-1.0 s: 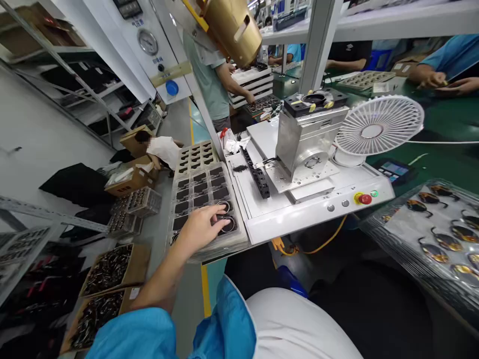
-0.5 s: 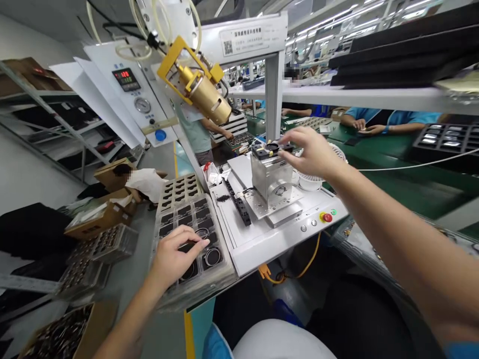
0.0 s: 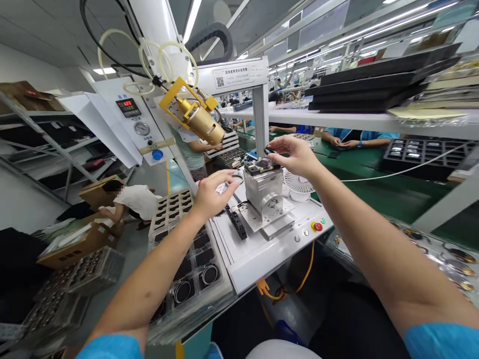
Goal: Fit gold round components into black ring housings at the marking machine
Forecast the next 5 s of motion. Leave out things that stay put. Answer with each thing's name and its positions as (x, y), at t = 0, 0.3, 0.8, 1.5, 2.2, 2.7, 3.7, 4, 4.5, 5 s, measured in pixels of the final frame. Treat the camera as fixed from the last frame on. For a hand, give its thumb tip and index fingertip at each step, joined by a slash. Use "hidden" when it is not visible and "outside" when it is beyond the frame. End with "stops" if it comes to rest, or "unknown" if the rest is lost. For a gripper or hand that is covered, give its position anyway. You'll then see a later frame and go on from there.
black ring housing: (269, 151) (308, 187) (320, 244) (302, 301) (283, 305) (287, 307) (272, 312) (287, 316) (289, 321) (281, 309)
black ring housing: (237, 178) (262, 162) (248, 156) stops
gold and black round component: hidden hidden hidden hidden (353, 222) (329, 241) (273, 277) (280, 267) (288, 272) (291, 274)
left hand: (237, 183)/(235, 187) (265, 162)/(262, 169) (268, 191)/(264, 164) (304, 313)/(300, 288) (289, 310)/(283, 291) (295, 319)/(290, 291) (277, 334)/(270, 279) (299, 338)/(279, 273) (298, 346)/(286, 285) (290, 326)/(291, 287)
right hand: (268, 157)/(267, 150) (309, 194)/(308, 184) (313, 243)/(320, 222) (301, 319)/(301, 279) (354, 228)/(353, 222) (332, 244)/(324, 239) (294, 219)/(302, 219) (279, 272)/(278, 265) (282, 277)/(287, 277) (286, 278)/(290, 279)

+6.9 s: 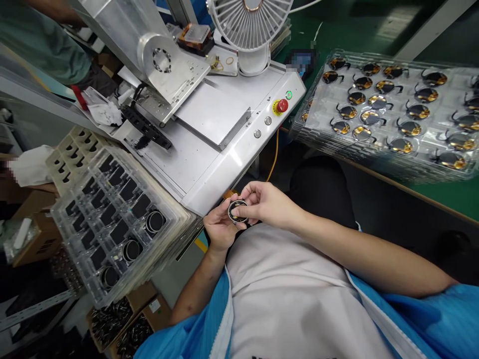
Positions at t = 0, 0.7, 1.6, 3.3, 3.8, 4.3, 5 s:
black ring housing: (238, 211) (223, 201) (232, 206) hidden hidden hidden hidden
black ring housing: (155, 221) (155, 221) (155, 221) (155, 221) (142, 241) (105, 240) outside
gold and black round component: (239, 211) (223, 201) (232, 206) hidden hidden hidden hidden
left hand: (245, 226)/(226, 202) (227, 210)/(215, 192) (244, 214)/(217, 189) (155, 252)/(137, 223) (139, 242)/(147, 243) (80, 266)/(89, 267) outside
right hand: (230, 217)/(243, 202) (220, 165)/(237, 161) (226, 208)/(246, 206) unknown

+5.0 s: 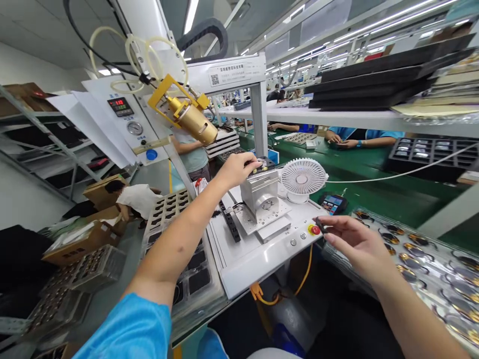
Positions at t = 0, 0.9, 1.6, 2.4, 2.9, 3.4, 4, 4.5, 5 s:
black ring housing: (320, 226) (326, 241) (288, 302) (270, 313) (291, 325) (280, 315) (293, 331) (299, 336) (294, 327)
black ring housing: (256, 163) (242, 154) stops
gold and black round component: hidden hidden hidden (363, 221) (301, 304) (286, 287) (287, 279) (299, 287) (301, 289)
left hand: (259, 163)/(256, 169) (258, 299)/(266, 276) (295, 319)/(287, 290) (282, 330)/(274, 303) (292, 343)/(298, 302) (280, 332)/(284, 290) (296, 352)/(287, 288) outside/(296, 301) (295, 350)/(297, 303)
right hand: (323, 232)/(320, 221) (313, 252)/(315, 231) (324, 247)/(326, 238) (356, 223)/(353, 224) (308, 304)/(306, 311) (294, 226)/(299, 229) (286, 285)/(281, 277) (294, 288)/(297, 291) (296, 293)/(300, 296)

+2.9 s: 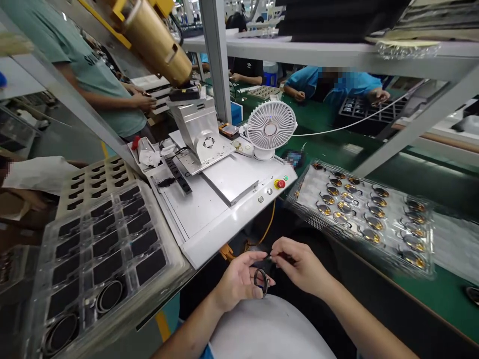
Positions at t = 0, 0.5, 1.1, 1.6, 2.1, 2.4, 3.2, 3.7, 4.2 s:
black ring housing: (260, 281) (249, 276) (260, 283) (266, 287) (261, 280) (249, 266) (251, 273) stops
gold and black round component: (268, 257) (254, 247) (254, 239) (266, 243) (267, 244) (260, 261) (252, 274) stops
left hand: (261, 297)/(264, 255) (250, 293)/(251, 248) (263, 295)/(254, 247) (273, 306)/(263, 257) (263, 296)/(264, 257) (253, 284)/(246, 252) (252, 293)/(242, 256) (251, 294)/(240, 258) (256, 291)/(245, 259)
right hand: (274, 255)/(272, 262) (260, 185)/(265, 187) (254, 246)/(248, 238) (262, 246)/(264, 247) (264, 251)/(267, 250) (256, 266)/(263, 264) (250, 275)/(257, 261) (246, 275)/(257, 259) (245, 272)/(260, 274)

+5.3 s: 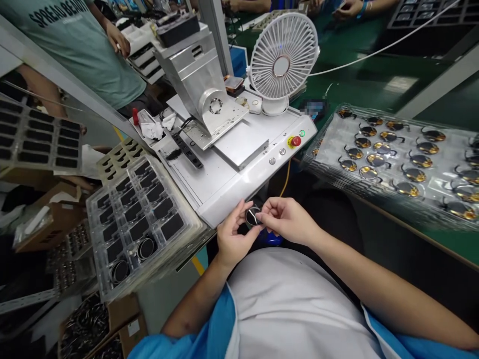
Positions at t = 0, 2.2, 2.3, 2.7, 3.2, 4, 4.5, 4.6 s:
black ring housing: (176, 22) (176, 22) (176, 22) (185, 19) (300, 58) (306, 163) (271, 224) (270, 223)
black ring housing: (146, 247) (139, 247) (147, 223) (149, 112) (193, 47) (163, 19) stops
left hand: (261, 225)/(243, 198) (142, 250)/(143, 256) (142, 238)/(142, 241) (124, 118)/(130, 126) (213, 55)/(201, 42) (244, 241)/(247, 219) (273, 231)/(267, 211) (272, 230)/(266, 211)

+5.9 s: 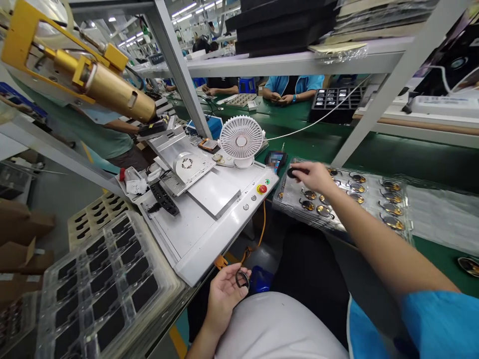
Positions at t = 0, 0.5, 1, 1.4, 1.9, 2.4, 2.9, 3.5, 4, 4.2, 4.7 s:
black ring housing: (242, 280) (258, 293) (244, 291) (241, 297) (253, 285) (254, 294) (237, 275) (238, 281) (236, 282) (235, 281) (229, 274)
gold and black round component: (293, 174) (251, 257) (234, 263) (230, 268) (239, 249) (247, 254) (244, 269) (237, 283) (238, 283) (236, 282) (225, 278)
left hand: (246, 287)/(240, 266) (265, 320)/(258, 259) (243, 308)/(244, 257) (242, 318)/(236, 258) (260, 299)/(246, 256) (262, 309)/(254, 266) (243, 292)/(234, 265) (243, 298)/(230, 268) (242, 301)/(227, 270) (241, 299)/(225, 271) (234, 285)/(222, 264)
right hand: (293, 172)/(289, 168) (261, 250)/(251, 241) (251, 255)/(254, 261) (237, 188)/(242, 187) (240, 253)/(238, 245) (246, 259)/(249, 254) (243, 270)/(254, 269) (236, 284)/(245, 270) (232, 285)/(244, 269) (228, 288)/(242, 275) (221, 280)/(237, 270)

